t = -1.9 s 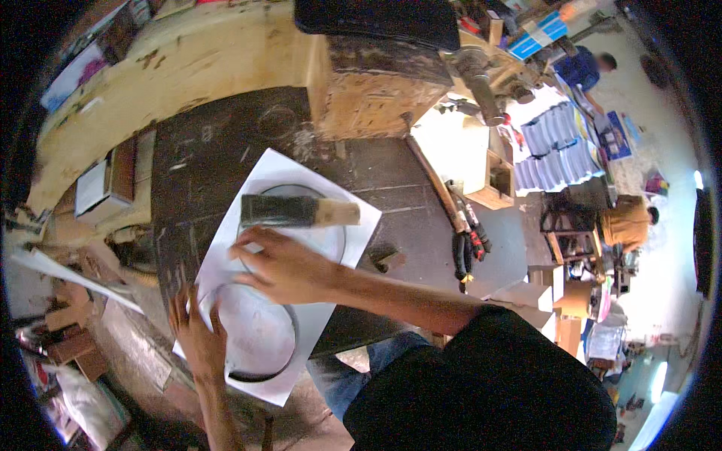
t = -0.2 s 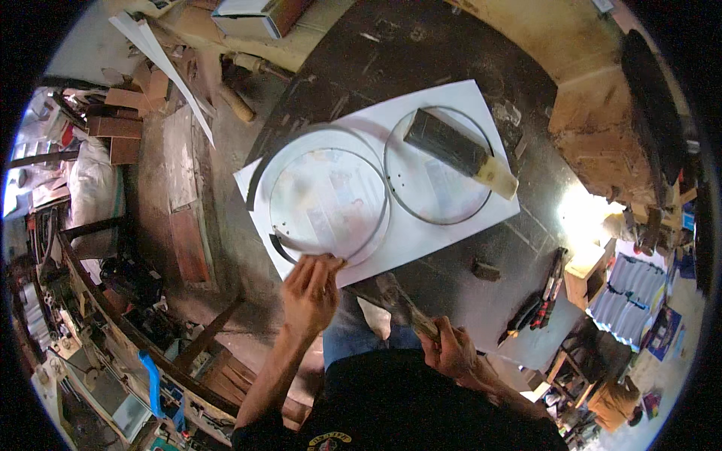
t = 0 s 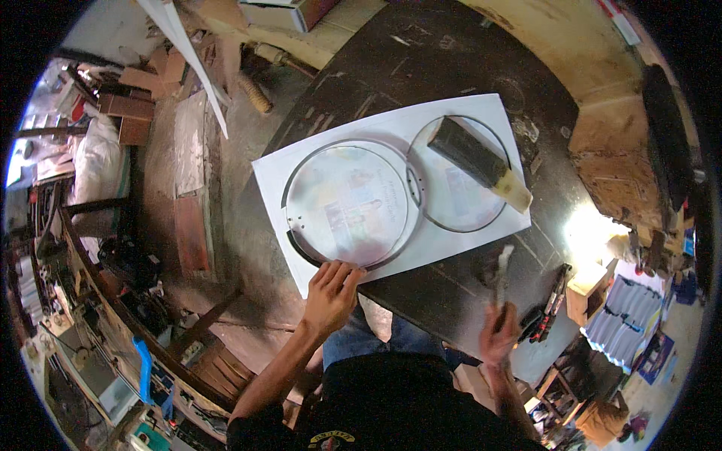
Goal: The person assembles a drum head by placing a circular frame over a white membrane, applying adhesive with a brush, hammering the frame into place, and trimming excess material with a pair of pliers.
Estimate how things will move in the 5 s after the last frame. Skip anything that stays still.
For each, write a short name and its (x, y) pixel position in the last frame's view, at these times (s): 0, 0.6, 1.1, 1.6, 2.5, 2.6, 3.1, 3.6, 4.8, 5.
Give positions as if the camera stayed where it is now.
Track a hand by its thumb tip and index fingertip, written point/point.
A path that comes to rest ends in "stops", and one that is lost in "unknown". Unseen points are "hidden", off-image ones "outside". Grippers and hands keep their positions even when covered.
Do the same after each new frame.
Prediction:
white board with printed circular templates: (400, 192) (400, 193) (398, 193) (400, 167) (387, 143) stops
open circular metal strip: (351, 206) (355, 210) (371, 208) (371, 208) (388, 185) stops
wooden-handled hammer: (501, 291) (535, 297) (545, 286) stops
left hand: (348, 283)/(357, 270) (342, 293)/(344, 280) (245, 176)/(240, 155) (292, 248)/(284, 235) (338, 247)/(343, 239) (341, 253)/(347, 242) (343, 188)/(345, 166) (304, 195)/(291, 177) (369, 277)/(369, 236) (371, 273)/(370, 232)
right hand: (490, 309)/(499, 305) (527, 272)/(541, 264) (421, 281)/(426, 275) (481, 213)/(482, 194) (424, 263)/(421, 251) (426, 265)/(425, 252) (429, 264)/(427, 242) (378, 228)/(380, 149) (436, 268)/(426, 255) (434, 262)/(426, 248)

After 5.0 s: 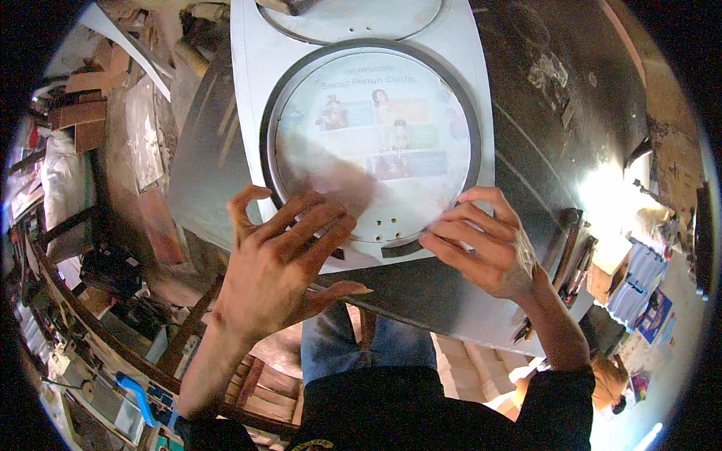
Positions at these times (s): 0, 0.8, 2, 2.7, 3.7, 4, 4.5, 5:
open circular metal strip: (370, 150) (372, 148) (372, 174) (361, 134) (370, 133) (365, 134) (374, 132) (371, 133)
wooden block wrapped in black tape: (288, 5) (288, 5) (288, 5) (288, 5) outside outside (456, 281) (416, 284)
left hand: (357, 283)/(348, 224) (355, 278)/(344, 222) (378, 257)/(396, 196) (358, 236)/(388, 184) (366, 245)/(389, 194) (368, 245)/(392, 190) (358, 242)/(397, 168) (357, 245)/(395, 167)
right hand: (446, 256)/(434, 237) (448, 262)/(437, 239) (437, 232)/(440, 224) (445, 239)/(431, 222) outside outside (427, 328)/(474, 271) (397, 321)/(437, 284)

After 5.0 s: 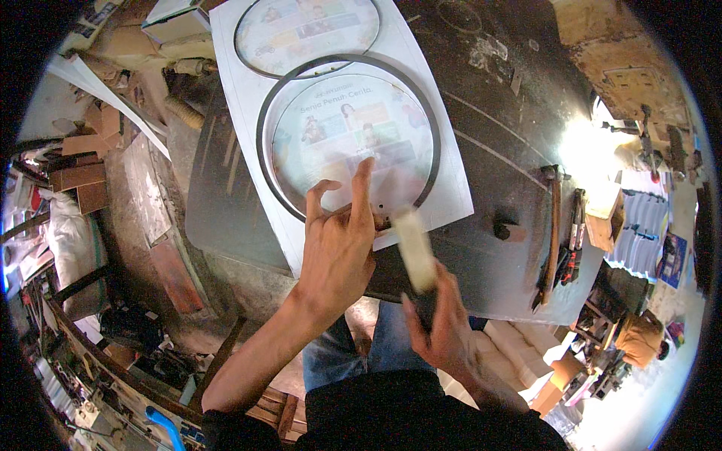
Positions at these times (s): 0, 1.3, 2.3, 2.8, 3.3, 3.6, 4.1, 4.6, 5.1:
open circular metal strip: (349, 143) (351, 152) (345, 164) (352, 175) (360, 172) (356, 173) (365, 170) (378, 167) (375, 167)
wooden block wrapped in black tape: (419, 268) (439, 261) (478, 203) (543, 163) (569, 57) (493, 4) hidden hidden hidden
left hand: (356, 237)/(369, 161) (265, 138)/(263, 139) (261, 151)/(259, 155) (267, 172)/(266, 177) (273, 177)/(270, 183) (270, 175)/(268, 177) (277, 178)/(276, 171) (279, 178)/(278, 172) (278, 185)/(278, 181)
right hand: (407, 303)/(435, 259) (424, 296)/(450, 253) (456, 243)/(477, 204) (573, 210)/(586, 171) (599, 137)/(573, 49) (533, 62)/(496, 11) outside outside (208, 7)/(193, 4)

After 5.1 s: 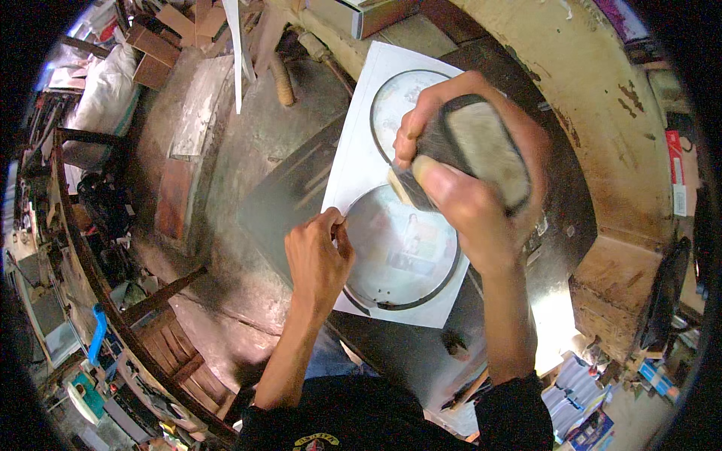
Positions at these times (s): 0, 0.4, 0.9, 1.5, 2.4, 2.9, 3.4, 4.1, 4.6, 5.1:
white board with printed circular templates: (381, 186) (381, 186) (381, 186) (381, 186) (410, 194) (411, 263) (379, 274) stops
open circular metal strip: (400, 246) (395, 253) (402, 240) (399, 238) (363, 230) (363, 230) (366, 231) (363, 240) (358, 246) (360, 250)
wooden block wrapped in black tape: (463, 158) (409, 193) (403, 183) (351, 175) (484, 332) (447, 363) (385, 194) (306, 155) (265, 151) (254, 178)
left hand: (337, 232)/(340, 230) (339, 225)/(340, 222) (337, 255)/(330, 256) (340, 263)/(338, 257) (283, 190)/(297, 169) (290, 184)/(279, 156) (302, 248)/(267, 193) (306, 259)/(251, 200) (305, 268)/(242, 213) (308, 264)/(241, 208)
right hand: (425, 165)/(412, 126) (351, 215)/(361, 163) (365, 195)/(356, 149) (315, 202)/(311, 168) (463, 325)/(486, 309) (419, 366)/(435, 335) (353, 186)/(365, 157) (271, 160)/(278, 136) (239, 172)/(239, 157) (229, 211)/(231, 189)

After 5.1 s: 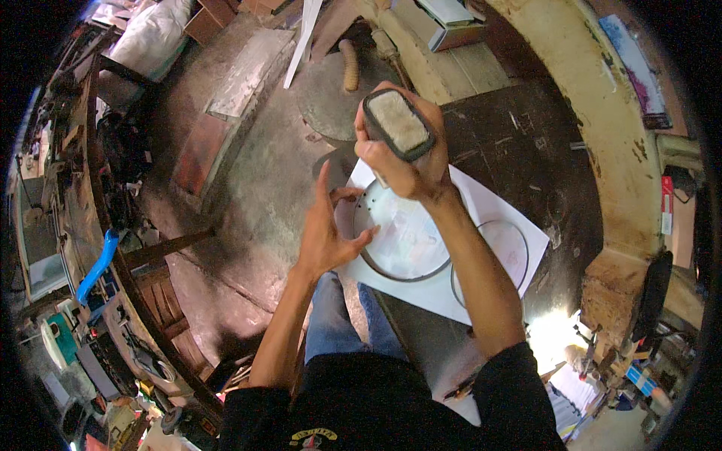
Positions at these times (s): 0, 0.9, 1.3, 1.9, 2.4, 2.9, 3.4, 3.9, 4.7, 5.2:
white board with printed circular templates: (434, 242) (429, 228) (444, 230) (437, 189) (440, 178) (428, 183) (432, 189) (445, 175) stops
open circular metal strip: (406, 229) (426, 222) stops
wooden block wrapped in black tape: (397, 126) (455, 294) (493, 317) (531, 205) (529, 236) (451, 196) (442, 215) (380, 333) (446, 209) (446, 209)
wooden-handled hammer: (479, 376) (479, 376) (479, 376) (479, 376) (479, 376) (479, 376) (479, 376) (479, 376) (521, 330) (505, 247)
left hand: (370, 228)/(323, 161) (360, 127)/(354, 106) (333, 155)/(334, 146) (345, 250)/(340, 249) (346, 248)/(342, 256) (348, 247)/(343, 256) (342, 244)/(337, 251) (308, 306)/(326, 286) (419, 233)/(411, 206) (411, 233)/(415, 206)
right hand: (363, 146)/(366, 129) (456, 323)/(480, 284) (504, 310)/(519, 304) (518, 247)/(531, 199) (521, 292)/(523, 213) (454, 190)/(459, 156) (414, 217)/(426, 200) (335, 380)/(342, 347) (494, 352)/(492, 348) (489, 280)/(493, 269)

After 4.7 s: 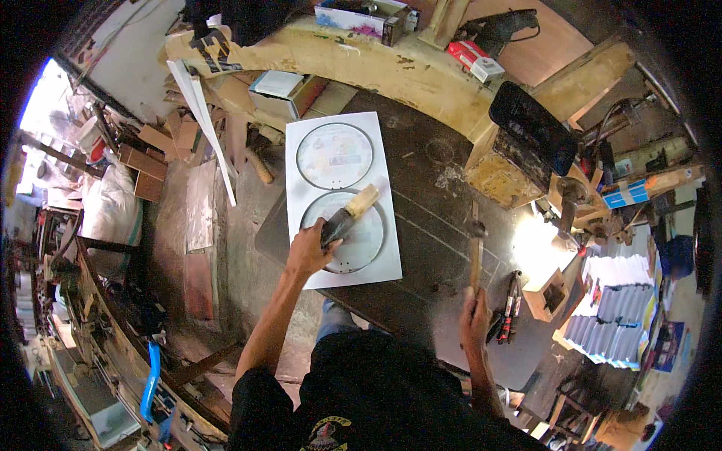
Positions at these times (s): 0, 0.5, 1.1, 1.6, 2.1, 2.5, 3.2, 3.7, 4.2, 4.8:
wooden block wrapped in black tape: (347, 215) (350, 216) (332, 215) (305, 231) (284, 232) (281, 228) (281, 256) (286, 265) (287, 276) (293, 229)
wooden-handled hammer: (475, 257) (385, 207) (403, 151) (368, 164) (311, 143) (431, 136) (345, 179) (332, 229) (320, 289) (393, 217)
left hand: (339, 242)/(325, 229) (337, 246)/(329, 228) (337, 246)/(322, 242) (319, 265)/(304, 261) (274, 267)/(265, 247) (261, 253)/(258, 231) (257, 280)/(258, 257) (259, 284)/(260, 263) (269, 296)/(268, 276) (276, 257)/(270, 233)
right hand: (470, 290)/(471, 289) (399, 238)/(403, 229) (386, 211)/(388, 206) (395, 208)/(394, 214) (363, 214)/(372, 226) (385, 233)/(378, 238) (353, 254)/(357, 251) (356, 260)/(362, 272) (342, 308)/(353, 304) (411, 256)/(408, 266)

